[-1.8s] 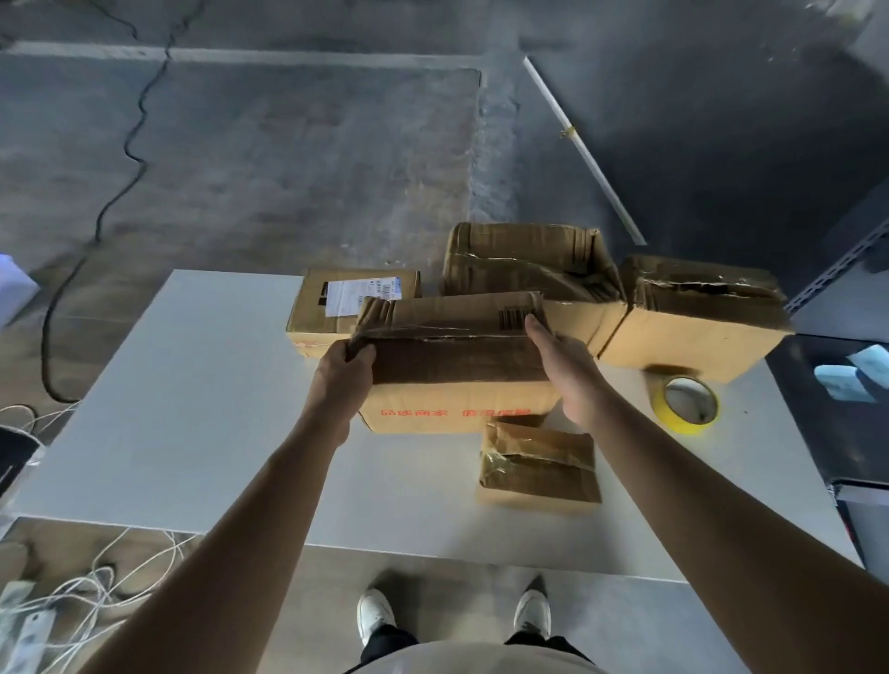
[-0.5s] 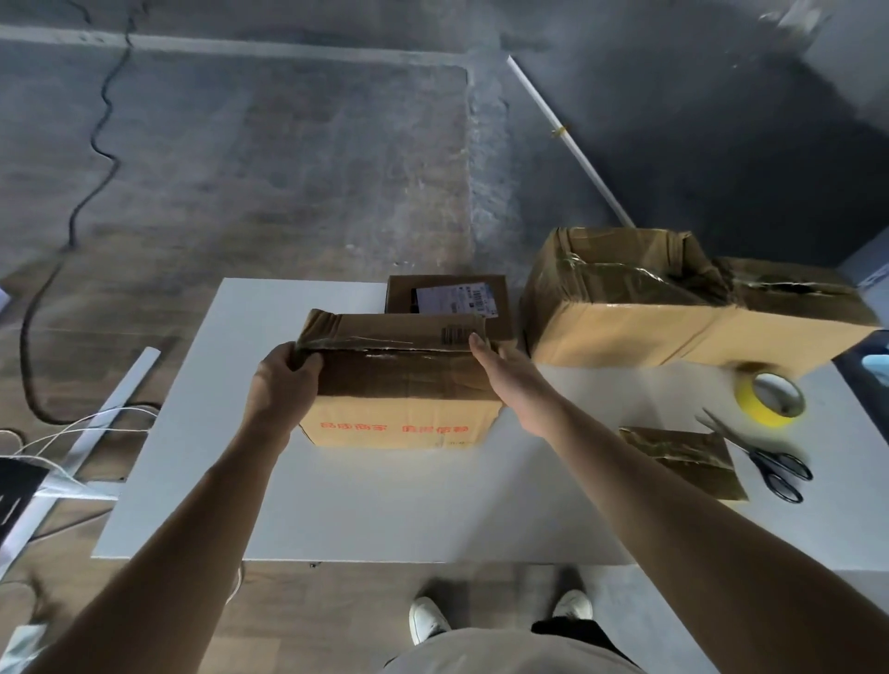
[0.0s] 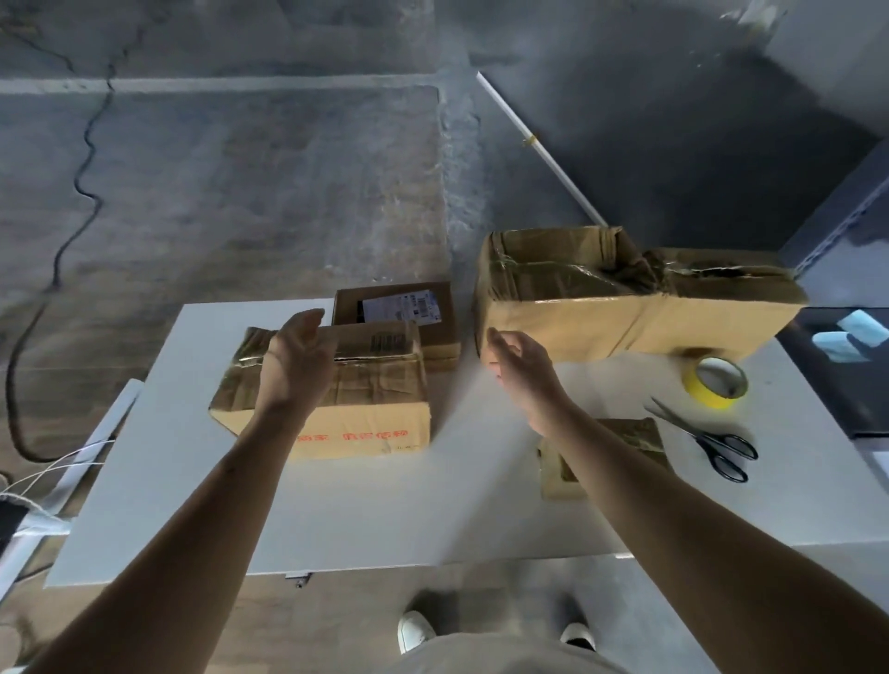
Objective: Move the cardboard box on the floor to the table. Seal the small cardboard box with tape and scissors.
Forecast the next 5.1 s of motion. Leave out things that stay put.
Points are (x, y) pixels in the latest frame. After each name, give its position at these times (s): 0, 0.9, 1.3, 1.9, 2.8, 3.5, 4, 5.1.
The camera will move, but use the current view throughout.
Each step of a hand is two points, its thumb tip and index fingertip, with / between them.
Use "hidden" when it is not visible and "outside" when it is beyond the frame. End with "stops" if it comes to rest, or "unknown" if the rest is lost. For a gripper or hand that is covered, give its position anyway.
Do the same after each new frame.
small taped cardboard box: (611, 452) (611, 452) (599, 436) (603, 421) (595, 423) (594, 422) (594, 429) (594, 429)
left hand: (325, 329)/(328, 311) (606, 489)/(582, 405) (591, 464)/(575, 392) (597, 438)/(591, 385) (608, 446)/(596, 387) (634, 449)/(597, 375) (666, 377)/(657, 369) (706, 366)/(698, 365)
right hand: (491, 330)/(490, 336) (646, 422)/(642, 405) (620, 467)/(619, 397) (623, 441)/(620, 387) (637, 443)/(616, 397) (647, 411)/(630, 370) (693, 375)/(691, 366) (714, 393)/(706, 383)

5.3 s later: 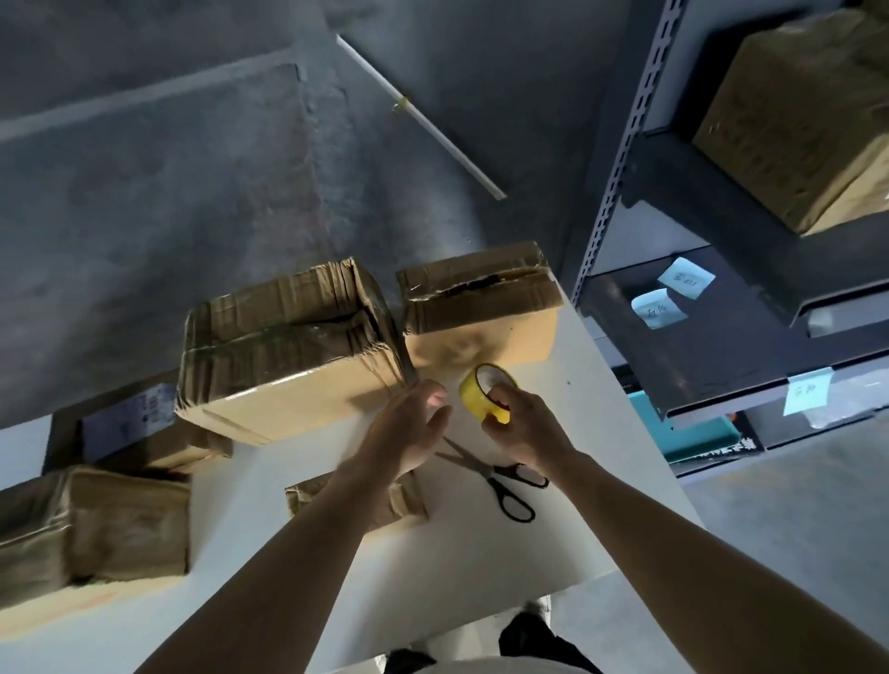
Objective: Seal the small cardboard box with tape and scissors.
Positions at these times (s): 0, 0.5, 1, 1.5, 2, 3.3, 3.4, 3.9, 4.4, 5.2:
yellow tape roll: (488, 393) (410, 421) (331, 452) (286, 463) (292, 465) (303, 492) (300, 486) (305, 466) (330, 449) (342, 493)
left hand: (447, 405)/(446, 390) (406, 427)/(387, 394) (298, 431)/(298, 429) (238, 437)/(245, 433) (248, 430)/(253, 434) (263, 454)/(278, 446) (252, 451)/(270, 441) (221, 431)/(232, 424) (202, 426)/(211, 421) (228, 501)/(235, 509)
right hand: (486, 417)/(486, 399) (417, 452)/(426, 441) (328, 491)/(337, 470) (260, 505)/(284, 475) (274, 512)/(306, 488) (276, 512)/(293, 521) (266, 510)/(289, 517) (282, 473)/(300, 477) (286, 448)/(342, 473) (300, 476)/(343, 490)

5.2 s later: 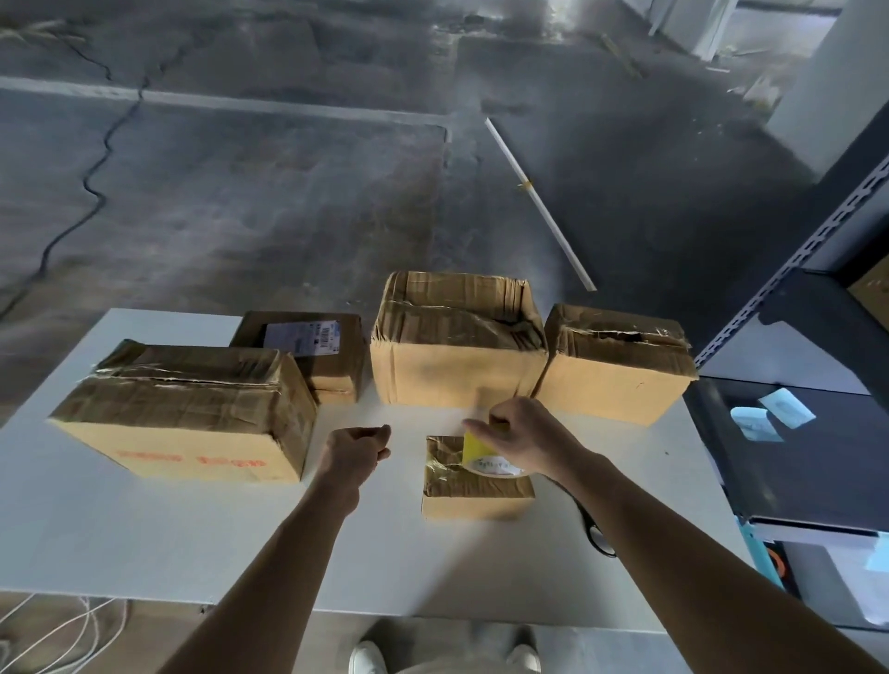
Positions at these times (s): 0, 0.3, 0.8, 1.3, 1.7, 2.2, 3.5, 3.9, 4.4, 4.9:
small taped cardboard box: (475, 481) (475, 481) (475, 481) (475, 481) (476, 479) (480, 475) (482, 470) (483, 471) stops
yellow tape roll: (492, 452) (486, 459) (479, 460) (480, 458) (484, 458) (486, 456) (569, 451) (567, 456) stops
left hand: (389, 424)/(382, 436) (387, 439)/(383, 449) (392, 453)/(393, 464) (418, 465)/(423, 474) (425, 469)/(423, 474) (440, 428)/(447, 423) (437, 435)/(443, 443) (456, 441)/(445, 444) (471, 482)/(483, 430) (502, 458)/(485, 439)
right hand: (466, 423)/(497, 447) (459, 435)/(493, 458) (456, 436)/(478, 454) (460, 442)/(488, 452) (467, 440)/(495, 453) (481, 423)/(495, 452) (545, 440)/(590, 451) (541, 445)/(581, 462) (537, 447)/(573, 461) (538, 449)/(572, 462)

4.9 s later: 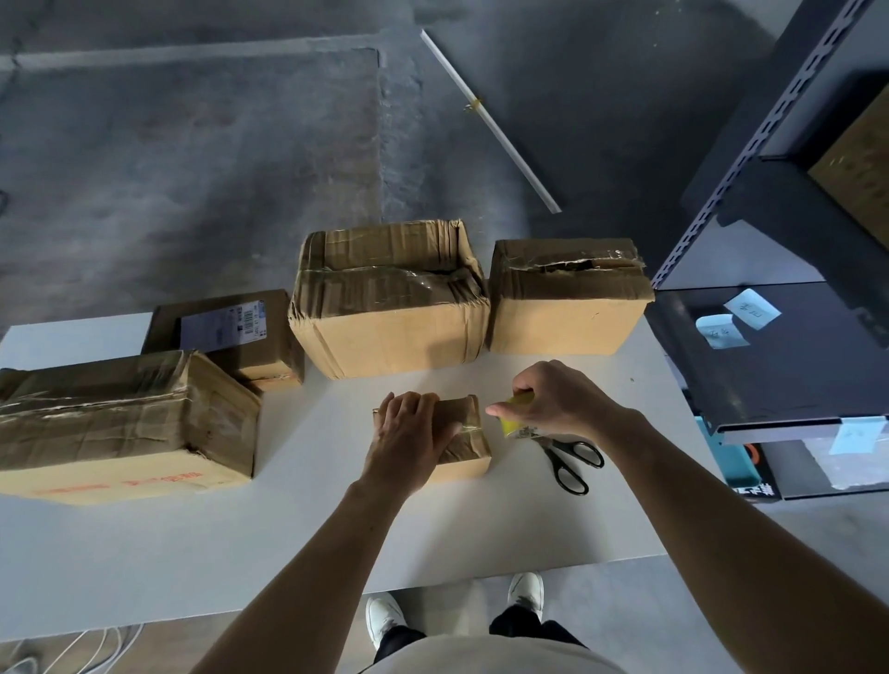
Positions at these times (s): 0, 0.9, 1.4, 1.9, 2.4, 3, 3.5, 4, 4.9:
small taped cardboard box: (439, 439) (441, 439) (436, 441) (442, 440) (433, 439) (422, 450) (440, 464) stops
yellow tape roll: (517, 413) (521, 418) (516, 425) (512, 429) (512, 430) (511, 414) (518, 402) (520, 399) (513, 397)
left hand: (454, 422)/(436, 404) (474, 413)/(435, 409) (429, 404)/(434, 402) (470, 400)/(461, 378) (501, 462)/(484, 397) (486, 461)/(473, 408) (506, 443)/(487, 384) (518, 398)/(522, 404) (510, 390)/(512, 389)
right hand: (488, 409)/(527, 413) (492, 409)/(529, 417) (493, 417)/(534, 426) (508, 402)/(527, 414) (511, 443)/(528, 434) (494, 413)/(520, 400) (492, 409)/(524, 377) (492, 411)/(519, 360) (545, 467)/(557, 442)

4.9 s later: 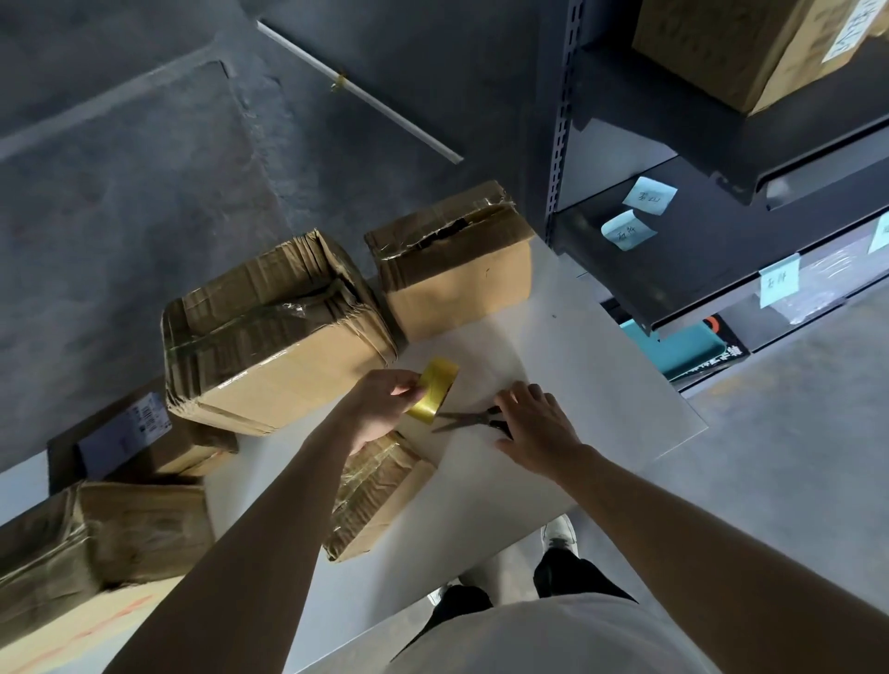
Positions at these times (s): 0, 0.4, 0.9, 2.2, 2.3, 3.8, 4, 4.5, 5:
yellow tape roll: (432, 389) (425, 388) (421, 385) (421, 382) (421, 383) (418, 386) (418, 384) (420, 361) (429, 355)
black-handled scissors: (486, 418) (490, 421) (501, 433) (454, 451) (450, 450) (445, 446) (444, 446) (446, 441) (495, 397)
left hand: (424, 384)/(431, 380) (415, 386)/(420, 378) (410, 383)/(413, 374) (413, 380)/(412, 370) (414, 378)/(413, 369) (410, 384)/(413, 375) (411, 381)/(417, 375) (412, 365)/(421, 356) (425, 350)/(429, 344)
right hand: (497, 437)/(501, 408) (513, 427)/(507, 403) (520, 440)/(518, 450) (442, 467)/(460, 466) (439, 465)/(458, 465) (432, 463)/(456, 456) (428, 459)/(445, 461) (432, 463)/(459, 449) (511, 417)/(518, 390)

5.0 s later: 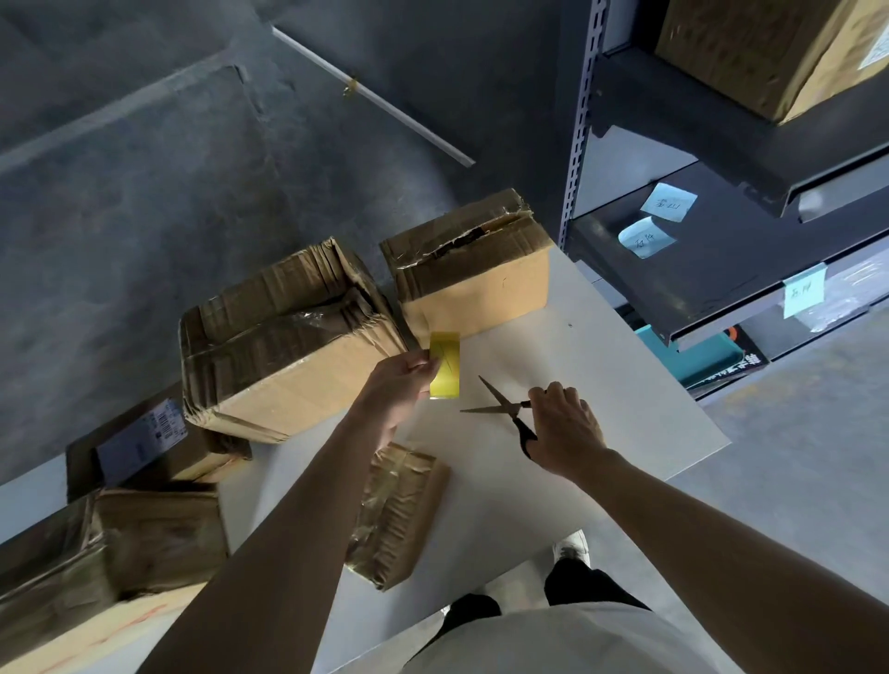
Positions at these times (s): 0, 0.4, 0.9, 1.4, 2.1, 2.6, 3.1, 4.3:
yellow tape roll: (444, 366) (465, 380) (475, 404) (471, 399) (465, 421) (470, 416) (482, 429) (520, 343)
black-handled scissors: (511, 409) (517, 406) (550, 411) stops
left hand: (440, 361)/(445, 355) (460, 375)/(465, 366) (468, 394)/(482, 378) (451, 388)/(444, 365) (437, 389)/(439, 383) (451, 390)/(451, 384) (461, 395)/(456, 362) (498, 385)/(480, 355)
right hand: (527, 429)/(533, 400) (538, 421)/(534, 397) (459, 418)/(464, 382) (462, 423)/(479, 414) (454, 392)/(469, 370) (466, 396)/(468, 384) (475, 389)/(476, 390) (518, 361)/(503, 335)

